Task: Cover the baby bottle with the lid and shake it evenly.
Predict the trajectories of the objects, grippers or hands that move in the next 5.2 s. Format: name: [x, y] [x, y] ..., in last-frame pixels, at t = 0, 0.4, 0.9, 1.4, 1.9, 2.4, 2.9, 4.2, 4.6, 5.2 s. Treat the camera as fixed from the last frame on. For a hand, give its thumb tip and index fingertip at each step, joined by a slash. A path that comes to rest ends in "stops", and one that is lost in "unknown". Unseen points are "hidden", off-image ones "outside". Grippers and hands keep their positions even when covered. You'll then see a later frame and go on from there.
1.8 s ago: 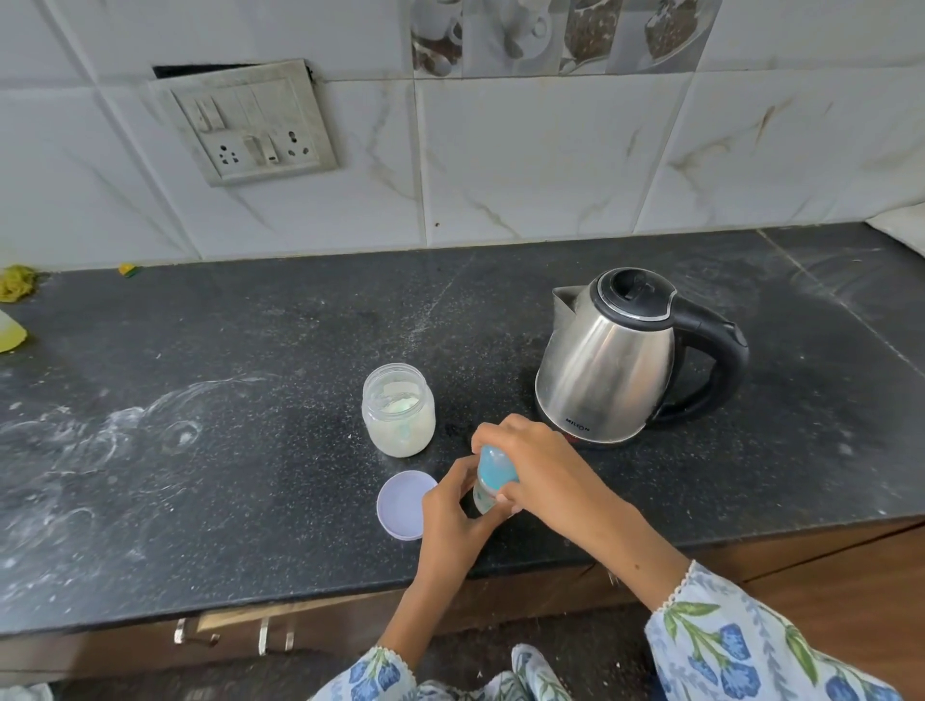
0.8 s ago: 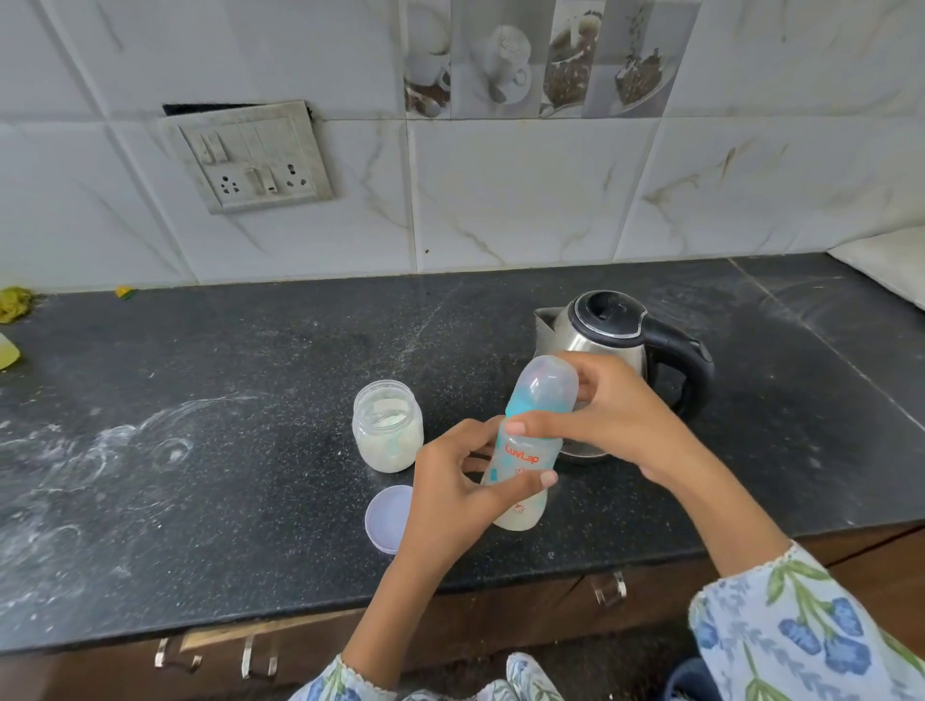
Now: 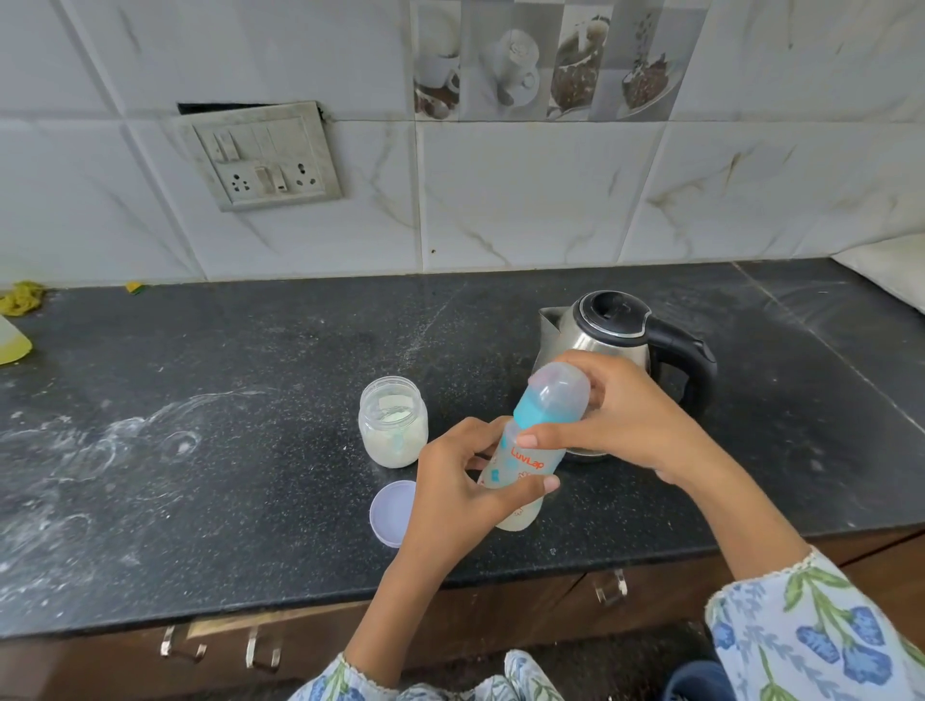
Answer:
baby bottle with blue collar and clear cap: [533, 447] [537, 439] [516, 410] [515, 384] [524, 391] [529, 390] [513, 408] [526, 432] [530, 437] [570, 458]
left hand: [556, 475]/[532, 424] [561, 469]/[530, 434] [542, 442]/[521, 396] [542, 381]/[486, 299] [506, 373]/[500, 294] [513, 366]/[496, 302] [522, 384]/[500, 319] [503, 362]/[515, 333] [509, 384]/[514, 356] [504, 517]/[499, 477]
right hand: [522, 437]/[529, 383] [511, 418]/[540, 382] [531, 484]/[530, 386] [485, 449]/[510, 380] [507, 447]/[502, 388] [516, 441]/[504, 387] [493, 453]/[498, 397] [517, 404]/[483, 422] [522, 405]/[489, 424] [607, 436]/[551, 424]

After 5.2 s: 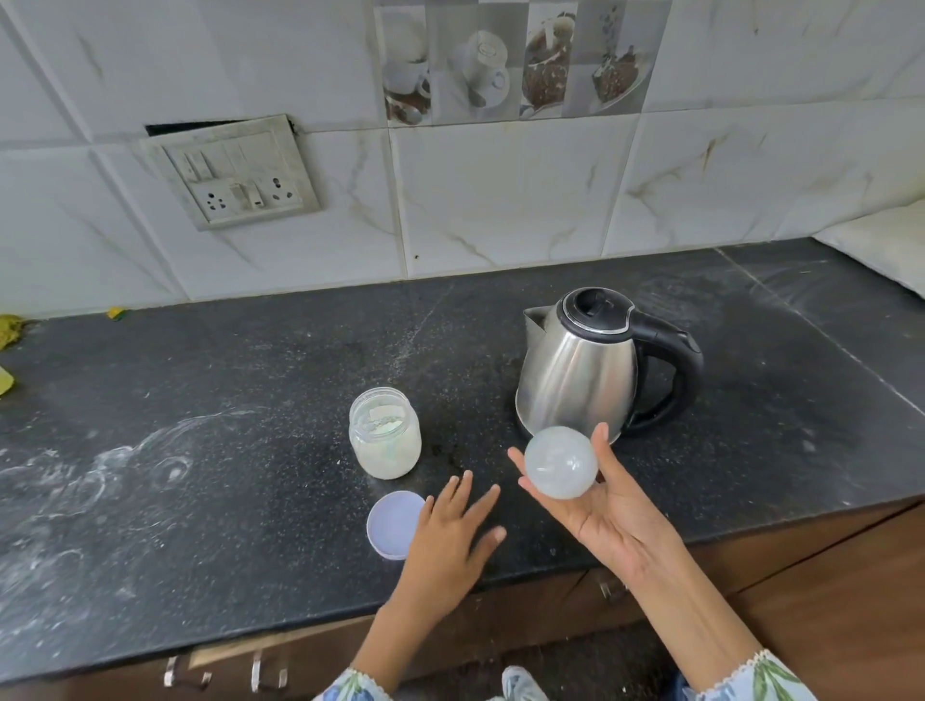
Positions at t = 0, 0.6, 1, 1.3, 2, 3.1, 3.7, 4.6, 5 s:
baby bottle with blue collar and clear cap: [561, 461] [571, 485] [576, 471] [607, 441] [534, 506] [547, 439] [576, 443] [582, 415] [530, 478]
left hand: [501, 523]/[494, 482] [517, 554]/[498, 525] [516, 552]/[498, 504] [515, 553]/[496, 503] [508, 552]/[496, 515] [505, 546]/[487, 523] [510, 549]/[490, 499] [511, 547]/[489, 494] [510, 549]/[493, 504]
right hand: [594, 438]/[541, 426] [549, 454]/[606, 432] [574, 448]/[568, 428] [596, 439]/[636, 396] [548, 487]/[574, 429] [543, 434]/[573, 393] [555, 407]/[557, 397] [563, 437]/[584, 373] [549, 465]/[570, 395]

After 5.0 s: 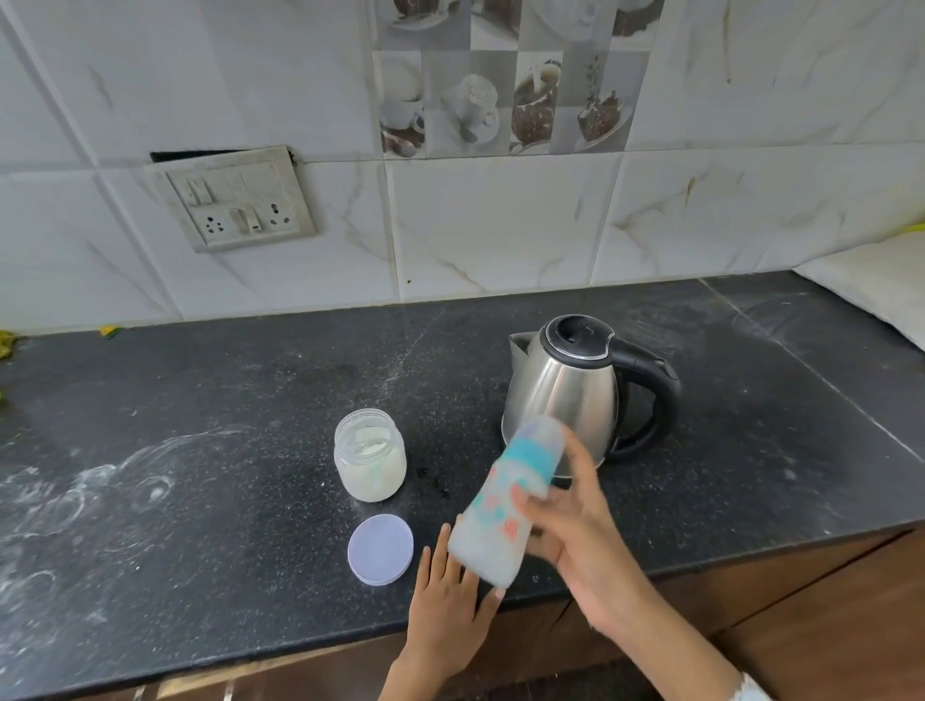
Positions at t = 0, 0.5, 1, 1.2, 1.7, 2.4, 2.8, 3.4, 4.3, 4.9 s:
baby bottle with blue collar and clear cap: [507, 500] [554, 454] [508, 515] [545, 466] [566, 485] [543, 472] [508, 507] [531, 464] [561, 454] [521, 471]
left hand: [492, 574]/[476, 528] [493, 572]/[477, 523] [494, 579]/[483, 529] [490, 575]/[474, 547] [492, 574]/[473, 521] [493, 575]/[478, 529] [492, 576]/[477, 524] [493, 575]/[477, 526] [494, 569]/[479, 540] [499, 579]/[492, 550]
right hand: [525, 487]/[548, 418] [552, 455]/[586, 405] [534, 482]/[564, 424] [544, 461]/[559, 435] [569, 439]/[534, 451] [524, 509]/[569, 419] [518, 508]/[556, 425] [523, 488]/[566, 419] [542, 472]/[597, 412] [513, 488]/[560, 407]

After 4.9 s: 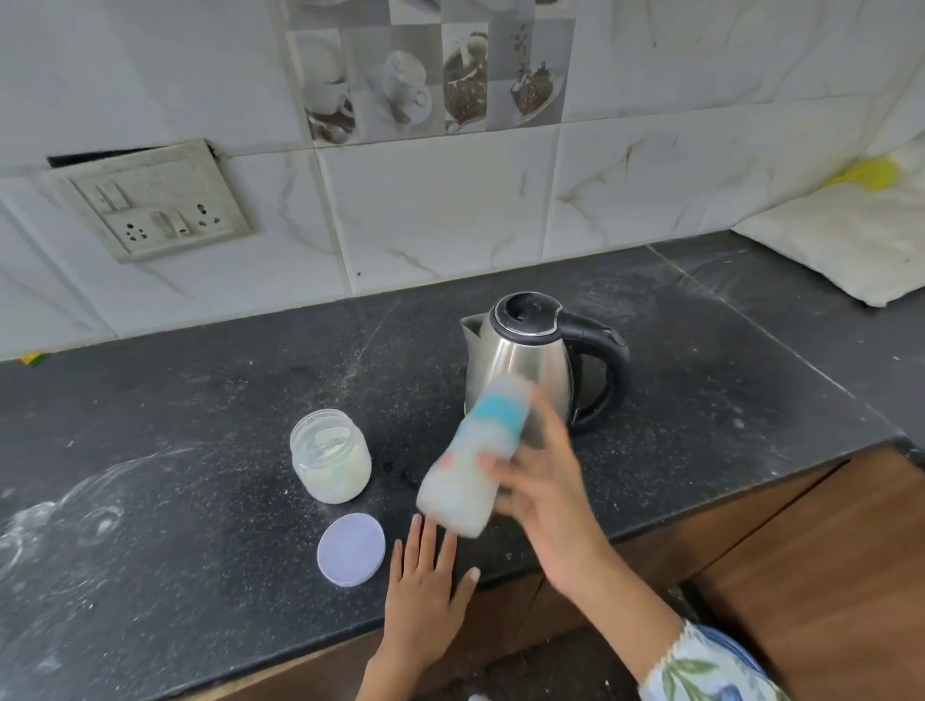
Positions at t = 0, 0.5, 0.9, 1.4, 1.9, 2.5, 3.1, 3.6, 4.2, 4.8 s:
baby bottle with blue collar and clear cap: [477, 455] [498, 494] [483, 510] [511, 480] [490, 446] [496, 431] [491, 443] [437, 528] [447, 523] [463, 480]
left hand: [474, 562]/[466, 534] [467, 557]/[450, 520] [466, 556]/[451, 521] [465, 552]/[440, 506] [466, 559]/[450, 529] [468, 556]/[453, 510] [456, 542]/[441, 514] [473, 566]/[457, 528] [479, 566]/[446, 539] [474, 569]/[464, 542]
right hand: [468, 473]/[511, 386] [492, 464]/[456, 444] [493, 465]/[470, 466] [485, 468]/[486, 445] [475, 463]/[491, 407] [478, 449]/[503, 392] [484, 449]/[510, 394] [433, 524]/[461, 430] [446, 514]/[480, 431] [463, 480]/[503, 411]

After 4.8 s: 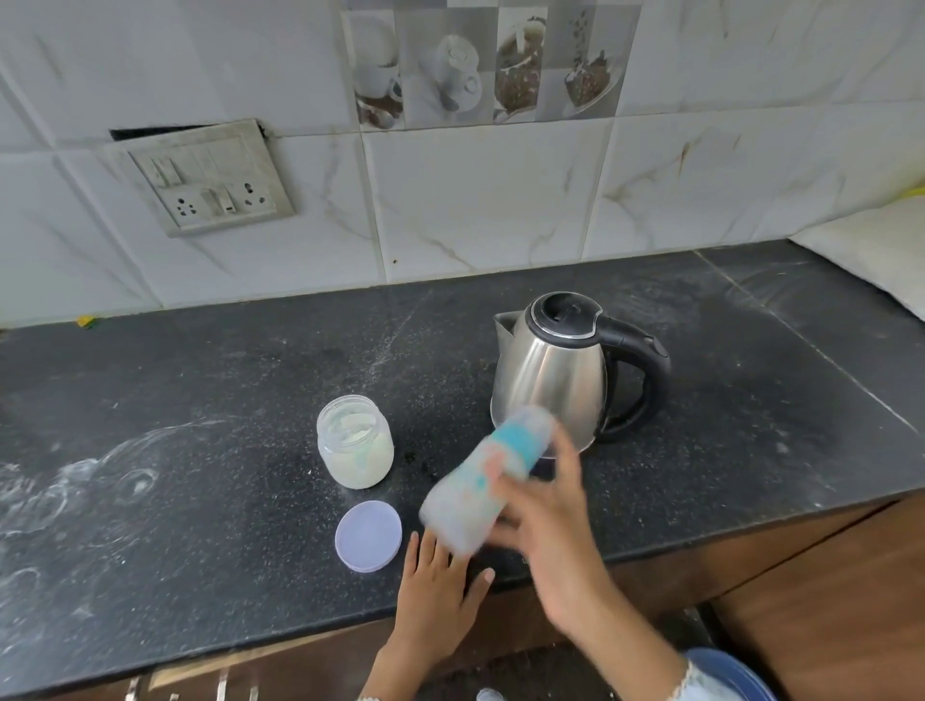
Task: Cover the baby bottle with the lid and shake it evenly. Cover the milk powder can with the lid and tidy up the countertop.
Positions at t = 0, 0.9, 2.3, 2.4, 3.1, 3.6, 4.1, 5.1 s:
baby bottle with blue collar and clear cap: [486, 480] [527, 486] [533, 478] stops
round lavender jar lid: [369, 536] [369, 536] [377, 438] [380, 416] [341, 425] stops
left hand: [488, 569]/[479, 540] [488, 557]/[467, 520] [322, 430]/[314, 446] [355, 450]/[305, 429] [379, 450]/[331, 416] [375, 454]/[333, 413] [376, 453]/[338, 427] [377, 465]/[319, 423]
right hand: [487, 481]/[532, 414] [510, 521]/[550, 460] [374, 474]/[364, 395] [381, 450]/[370, 382] [363, 445]/[320, 405] [342, 455]/[329, 397] [313, 442]/[314, 414] [496, 463]/[523, 415]

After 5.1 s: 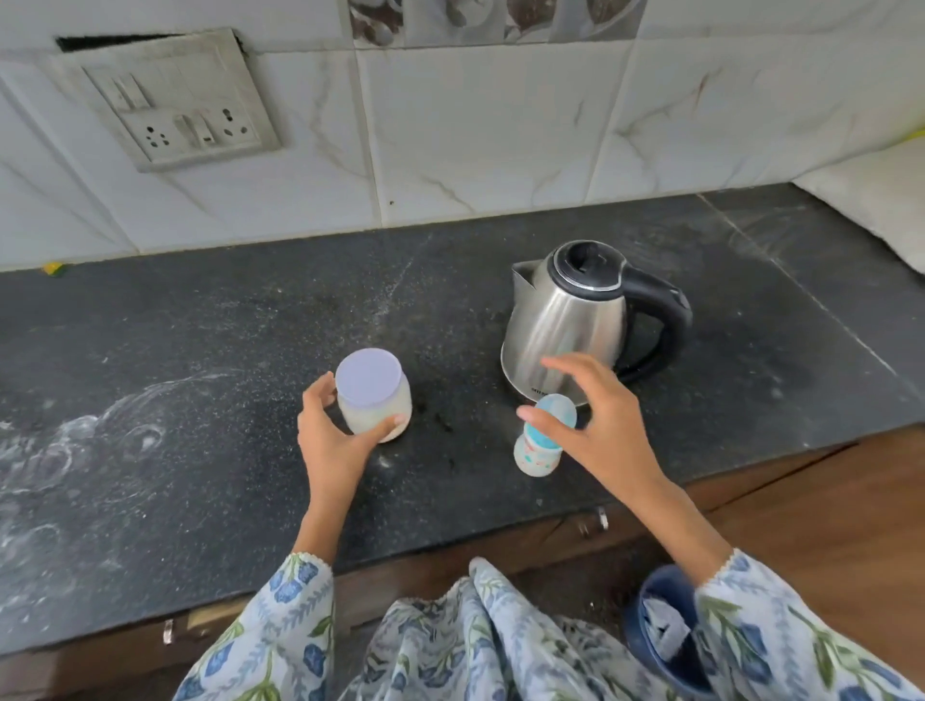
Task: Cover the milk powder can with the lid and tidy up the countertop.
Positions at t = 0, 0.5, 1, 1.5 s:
baby bottle with blue collar and clear cap: [543, 437] [506, 407] [465, 379] [461, 379]
right hand: [526, 418]/[549, 369] [486, 434]/[514, 395] [450, 402]/[474, 367] [449, 406]/[474, 366]

